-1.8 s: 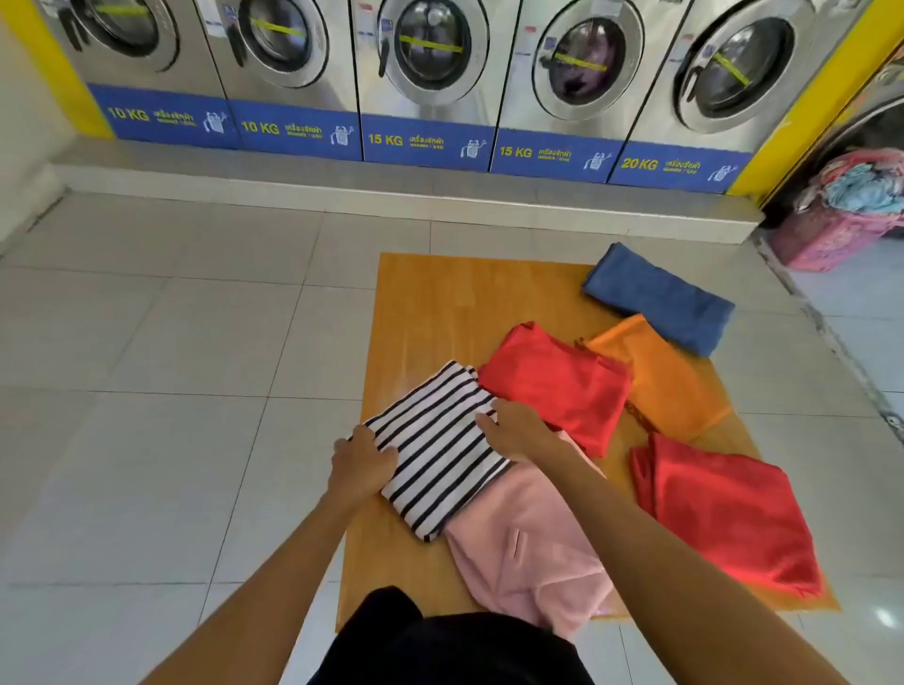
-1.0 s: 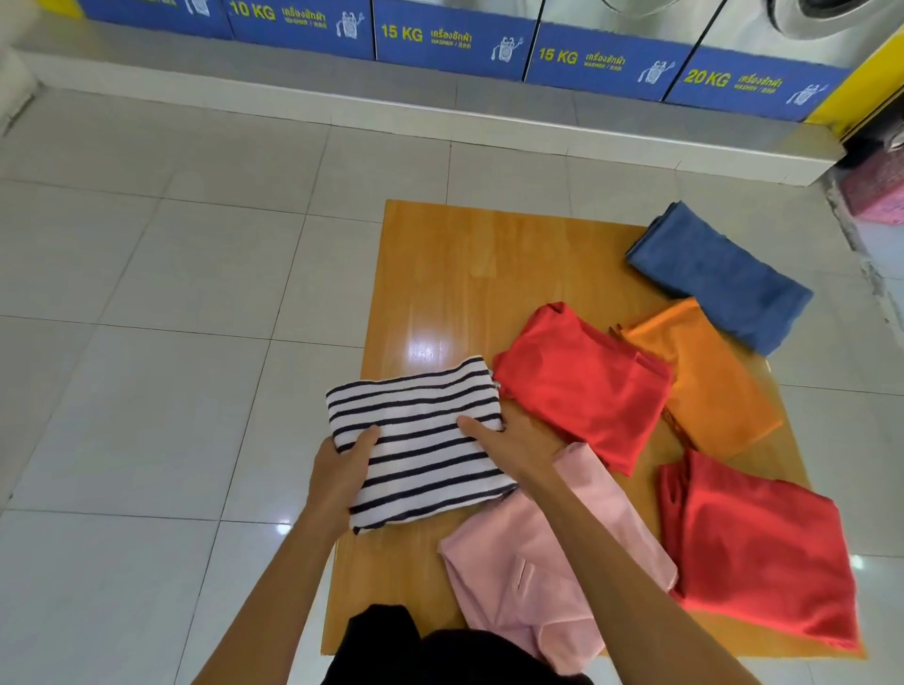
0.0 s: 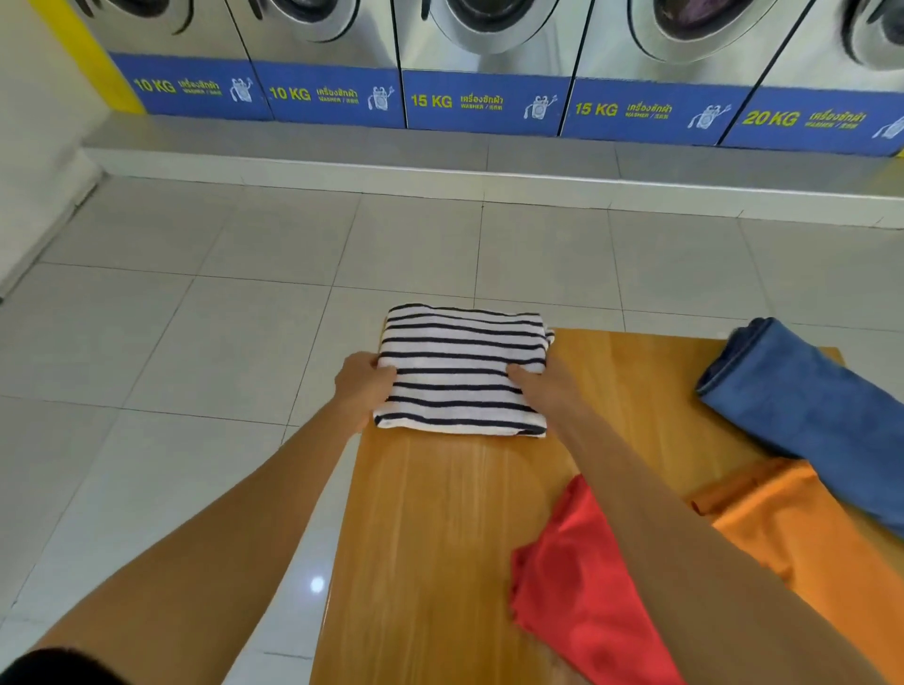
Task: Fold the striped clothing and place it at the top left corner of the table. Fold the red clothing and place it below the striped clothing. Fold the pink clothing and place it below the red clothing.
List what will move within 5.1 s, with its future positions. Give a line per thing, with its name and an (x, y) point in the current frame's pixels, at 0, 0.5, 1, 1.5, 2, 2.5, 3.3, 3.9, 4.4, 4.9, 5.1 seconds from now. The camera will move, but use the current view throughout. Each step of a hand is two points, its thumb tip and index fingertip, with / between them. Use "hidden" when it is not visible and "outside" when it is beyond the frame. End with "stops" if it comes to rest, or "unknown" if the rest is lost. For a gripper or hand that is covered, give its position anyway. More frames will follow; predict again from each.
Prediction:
folded red clothing: (582, 593) (582, 593) (670, 647) (561, 616) (462, 517) stops
folded pink clothing: outside outside outside outside outside outside outside (448, 628) (445, 664) (441, 671) (444, 677)
left hand: (390, 367)/(385, 359) (382, 412)/(374, 396) (605, 542)/(567, 524) (527, 571)/(496, 567) (394, 477)/(370, 507) (313, 615)/(310, 595) outside outside/(348, 658) outside/(321, 662) outside outside
right hand: (505, 361)/(524, 346) (523, 394)/(550, 383) (708, 641)/(753, 671) (585, 576)/(613, 564) (515, 494)/(529, 496) (604, 679)/(640, 641) outside outside/(562, 652) outside outside outside

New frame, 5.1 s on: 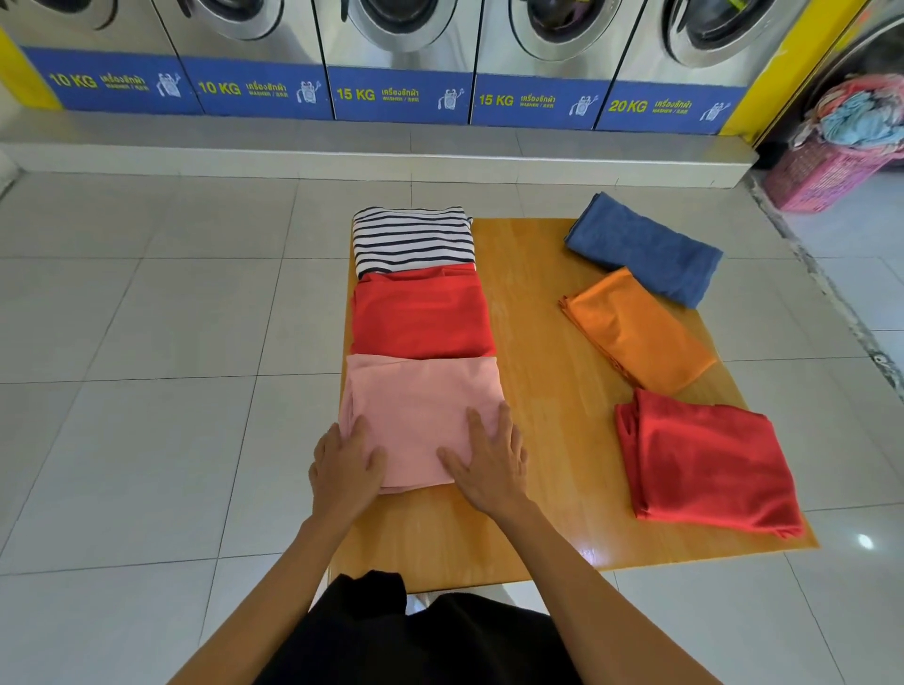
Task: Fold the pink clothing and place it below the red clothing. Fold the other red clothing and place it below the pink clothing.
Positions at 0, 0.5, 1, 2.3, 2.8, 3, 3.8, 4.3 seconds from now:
folded red clothing: (708, 463) (708, 463) (708, 463) (663, 485) (529, 491) (460, 514) (425, 519) (422, 513)
left hand: (375, 445)/(361, 424) (371, 436)/(344, 405) (347, 429)/(350, 410) (665, 436)/(628, 456) (503, 471)/(500, 476) (423, 497)/(413, 493) (363, 507)/(366, 521) (349, 514)/(354, 518)
right hand: (444, 446)/(474, 409) (447, 440)/(473, 405) (462, 444)/(485, 409) (756, 453)/(739, 478) (600, 443)/(594, 446) (531, 466)/(524, 463) (480, 485)/(503, 473) (470, 485)/(493, 468)

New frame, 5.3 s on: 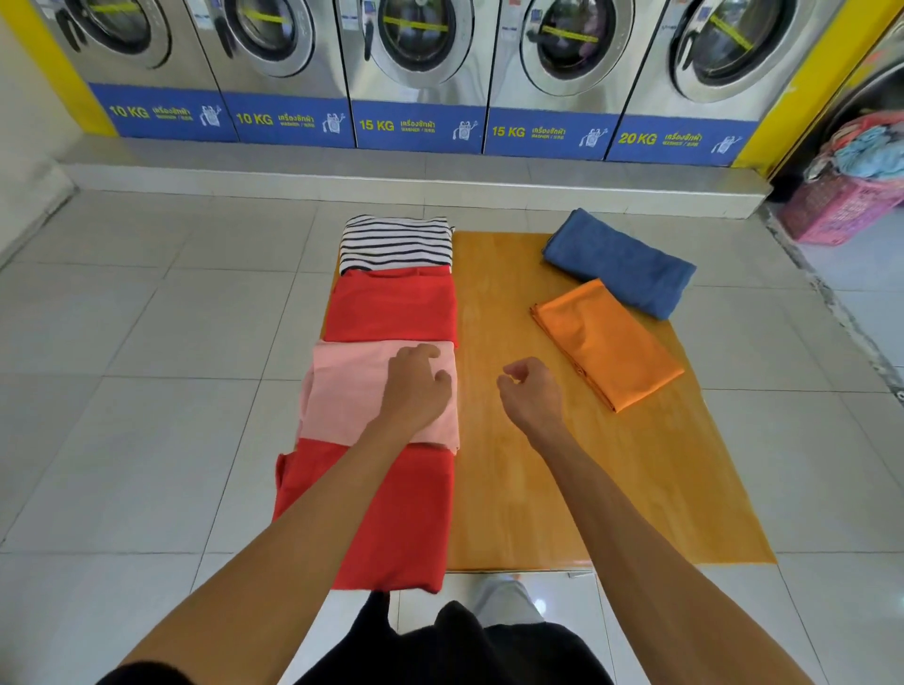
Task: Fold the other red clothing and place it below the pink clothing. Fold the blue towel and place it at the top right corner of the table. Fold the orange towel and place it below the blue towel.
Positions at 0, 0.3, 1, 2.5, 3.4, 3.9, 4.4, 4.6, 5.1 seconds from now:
folded blue towel: (619, 263) (619, 263) (626, 256) (512, 237) stops
folded orange towel: (606, 345) (606, 345) (606, 345) (606, 345) (561, 353) (534, 339) (528, 293) (522, 302) (525, 300)
left hand: (439, 373)/(438, 350) (506, 315)/(504, 303) (582, 229)/(573, 230) (472, 227)/(450, 243) (511, 330)/(504, 351) (487, 305)/(486, 332) (469, 271)/(473, 291) (466, 277)/(462, 295) (471, 276)/(465, 287)
right hand: (507, 378)/(508, 370) (570, 315)/(570, 312) (652, 277)/(668, 289) (574, 247)/(578, 252) (613, 325)/(619, 332) (583, 302)/(573, 332) (578, 267)/(583, 284) (568, 277)/(576, 292) (570, 276)/(575, 293)

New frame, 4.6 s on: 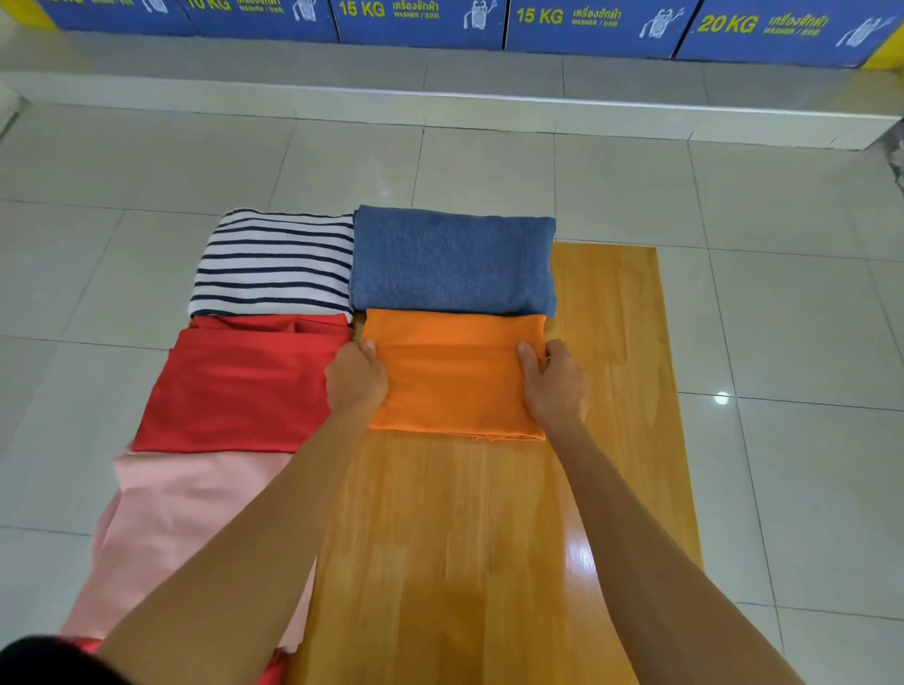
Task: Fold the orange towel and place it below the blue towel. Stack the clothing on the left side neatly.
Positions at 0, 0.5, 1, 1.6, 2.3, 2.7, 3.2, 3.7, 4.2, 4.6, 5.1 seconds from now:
folded red clothing: (243, 386) (243, 386) (243, 386) (243, 386) (243, 386) (243, 386) (242, 385) (190, 326) (244, 245) (231, 250) (185, 274)
left hand: (365, 338)/(365, 357) (365, 345)/(362, 355) (307, 423)/(315, 436) (30, 590)/(69, 543) (39, 466)/(30, 474) (104, 406)/(118, 404) (183, 346)/(198, 366) (139, 279)/(157, 306) (207, 207)/(217, 236) (214, 220)/(220, 244) (173, 250)/(172, 249)
right hand: (526, 342)/(538, 361) (528, 342)/(538, 361) (494, 414)/(510, 395) (165, 565)/(173, 541) (200, 435)/(194, 431) (280, 386)/(269, 401) (303, 352)/(332, 378) (288, 282)/(303, 303) (335, 217)/(354, 223) (334, 226)/(353, 233) (298, 282)/(319, 273)

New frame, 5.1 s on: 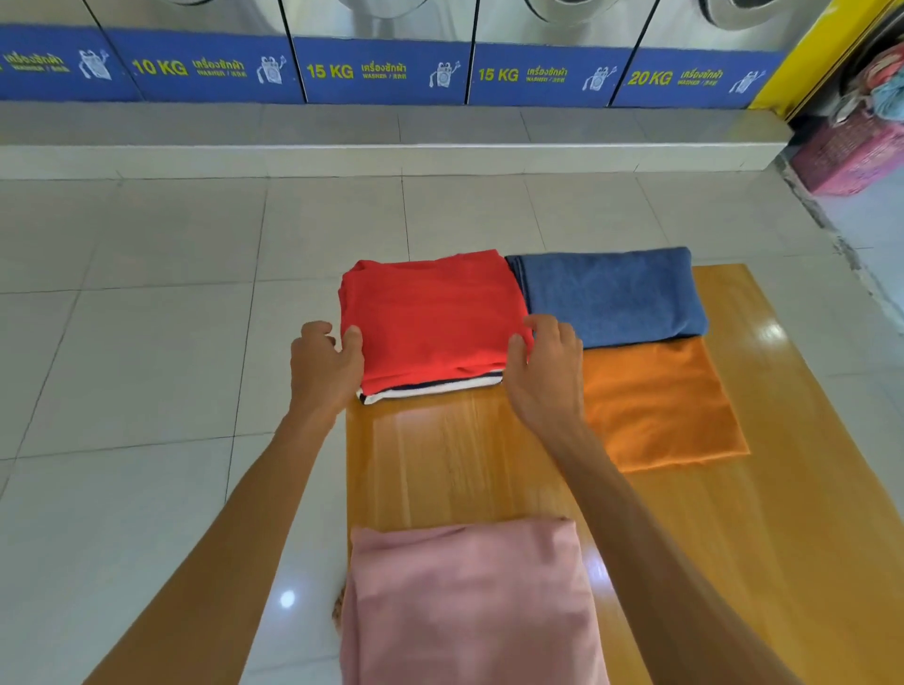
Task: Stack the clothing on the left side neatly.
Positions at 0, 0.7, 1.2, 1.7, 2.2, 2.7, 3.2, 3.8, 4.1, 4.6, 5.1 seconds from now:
folded pink clothing: (470, 607) (461, 602) (462, 583) (453, 579) (463, 581) (466, 575) (471, 424) (433, 298) stops
left hand: (353, 323)/(330, 322) (410, 612)/(376, 648) (382, 590)/(380, 660) (383, 590)/(371, 598) (385, 619)/(376, 609) (395, 612)/(392, 618) (382, 443)/(374, 454) (370, 296)/(350, 313) (370, 294)/(345, 306) (408, 370)/(365, 302) (379, 369)/(363, 329)
right hand: (520, 337)/(525, 325) (535, 622)/(564, 605) (540, 598)/(569, 591) (537, 617)/(559, 588) (551, 600)/(574, 583) (543, 634)/(557, 578) (566, 463)/(580, 411) (488, 295)/(502, 291) (492, 297)/(509, 293) (518, 298)/(526, 319) (520, 303)/(530, 300)

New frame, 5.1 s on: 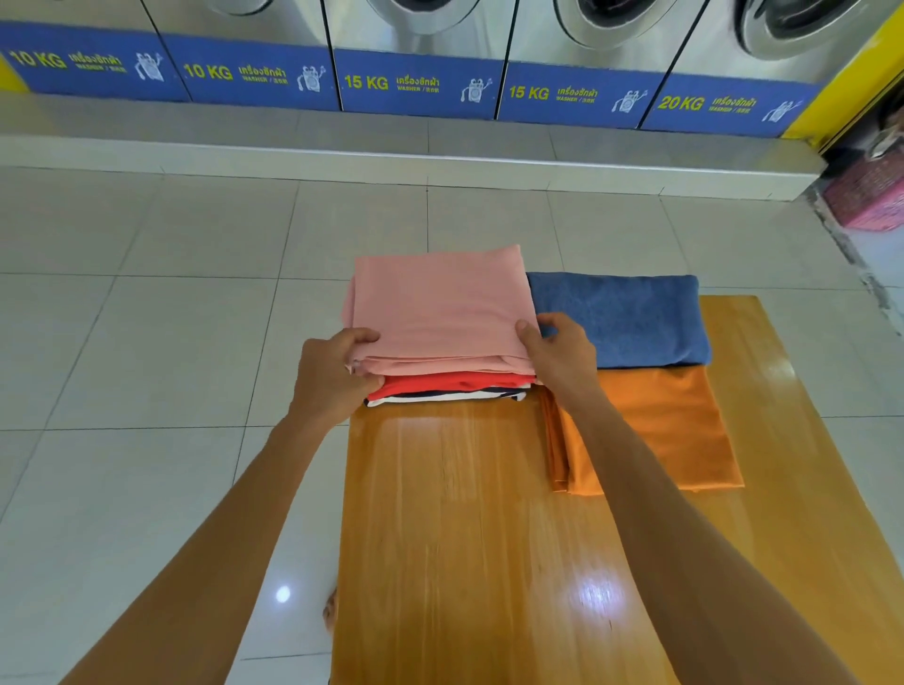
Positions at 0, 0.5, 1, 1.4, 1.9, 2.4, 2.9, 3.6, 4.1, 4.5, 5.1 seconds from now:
folded pink clothing: (441, 311) (447, 345) stops
folded red clothing: outside outside outside outside outside (466, 680) (462, 657) (441, 313) (450, 308) (447, 316) (449, 307)
left hand: (384, 373)/(373, 334) (418, 370)/(404, 326) (412, 581)/(390, 525) outside outside/(349, 669) (362, 677)/outside (362, 610)/(371, 646) (338, 245)/(350, 283) (378, 260)/(371, 296) (376, 271)/(364, 306) (363, 276)/(339, 282)
right hand: (524, 320)/(535, 318) (470, 332)/(482, 307) (515, 582)/(526, 543) outside (561, 673)/(579, 677) (547, 647)/(568, 655) (543, 604)/(544, 618) (530, 246)/(523, 285) (528, 256)/(528, 283) (522, 264)/(521, 292) (557, 285)/(555, 298)

